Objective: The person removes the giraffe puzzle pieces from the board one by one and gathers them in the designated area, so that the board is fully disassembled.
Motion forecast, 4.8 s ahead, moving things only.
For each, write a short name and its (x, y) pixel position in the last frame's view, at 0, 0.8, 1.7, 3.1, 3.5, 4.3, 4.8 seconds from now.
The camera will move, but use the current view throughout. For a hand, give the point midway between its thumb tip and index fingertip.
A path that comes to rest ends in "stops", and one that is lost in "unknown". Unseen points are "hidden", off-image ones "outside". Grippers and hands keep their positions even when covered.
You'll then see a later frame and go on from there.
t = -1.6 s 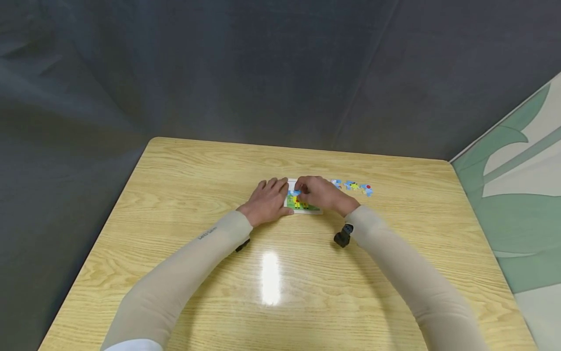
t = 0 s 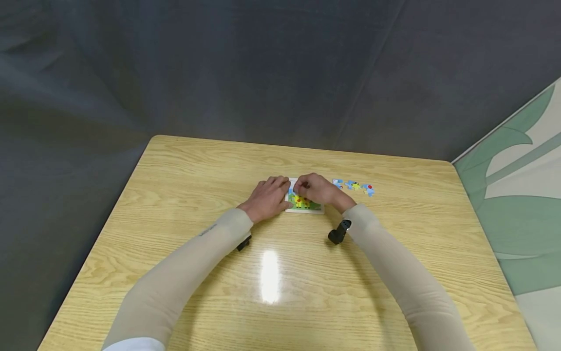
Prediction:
blue and green puzzle piece with a yellow tab: (294, 195) (295, 196) (321, 189) (341, 201) (338, 200) (336, 199) hidden
right hand: (302, 191) (303, 190) (331, 185) (350, 198) (347, 199) (347, 197) (334, 194)

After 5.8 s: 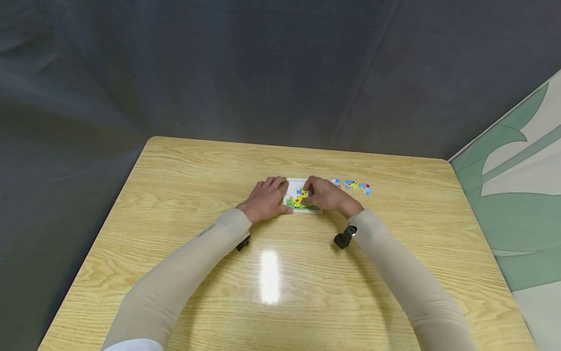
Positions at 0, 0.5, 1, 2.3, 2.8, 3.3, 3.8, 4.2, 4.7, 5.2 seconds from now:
yellow giraffe body puzzle piece: (302, 195) (303, 193) (303, 196) (327, 196) (341, 197) (354, 200) stops
right hand: (309, 197) (310, 196) (312, 189) (336, 188) (352, 190) (364, 193) stops

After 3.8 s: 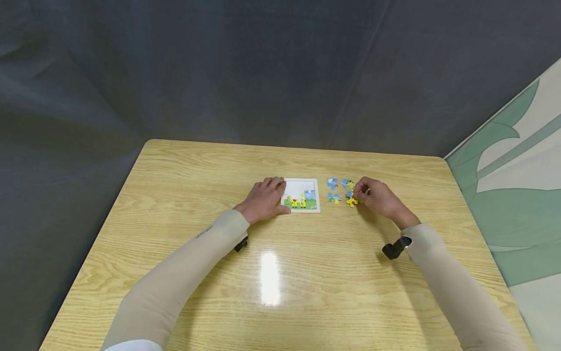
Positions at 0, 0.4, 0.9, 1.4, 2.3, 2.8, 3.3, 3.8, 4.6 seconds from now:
right hand: (361, 194) (361, 196) (359, 195) (358, 195) (321, 196) (318, 196) (317, 195) (317, 197) (322, 192)

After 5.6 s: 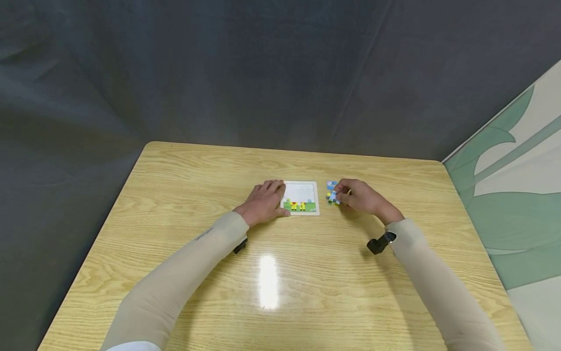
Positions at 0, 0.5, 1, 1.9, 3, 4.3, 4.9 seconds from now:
blue sky puzzle piece with a yellow edge: (332, 196) (343, 197) (354, 197) (363, 201) stops
right hand: (342, 195) (353, 197) (363, 196) (372, 200) (366, 199) (300, 205) (297, 208)

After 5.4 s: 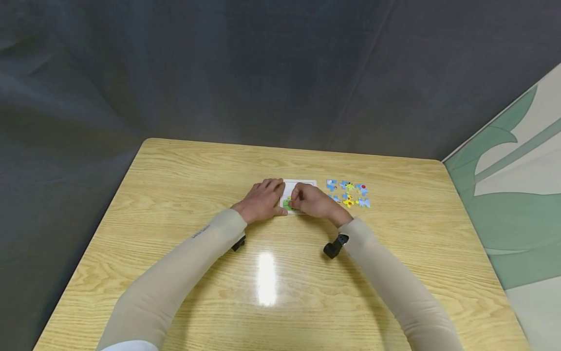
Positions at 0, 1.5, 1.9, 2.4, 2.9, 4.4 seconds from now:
green grass corner puzzle piece: (288, 204) (301, 205) (313, 204) (326, 203) (335, 206) (333, 213)
right hand: (298, 203) (310, 200) (323, 200) (336, 200) (345, 205) (345, 213)

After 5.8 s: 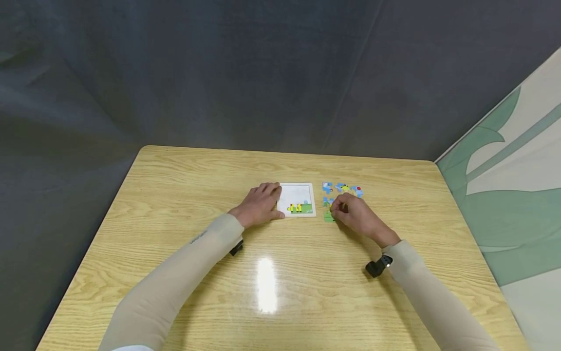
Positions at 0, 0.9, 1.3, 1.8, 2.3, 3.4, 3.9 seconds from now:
right hand: (338, 213) (307, 210) (305, 211) (306, 210) (306, 210) (305, 207) (313, 206)

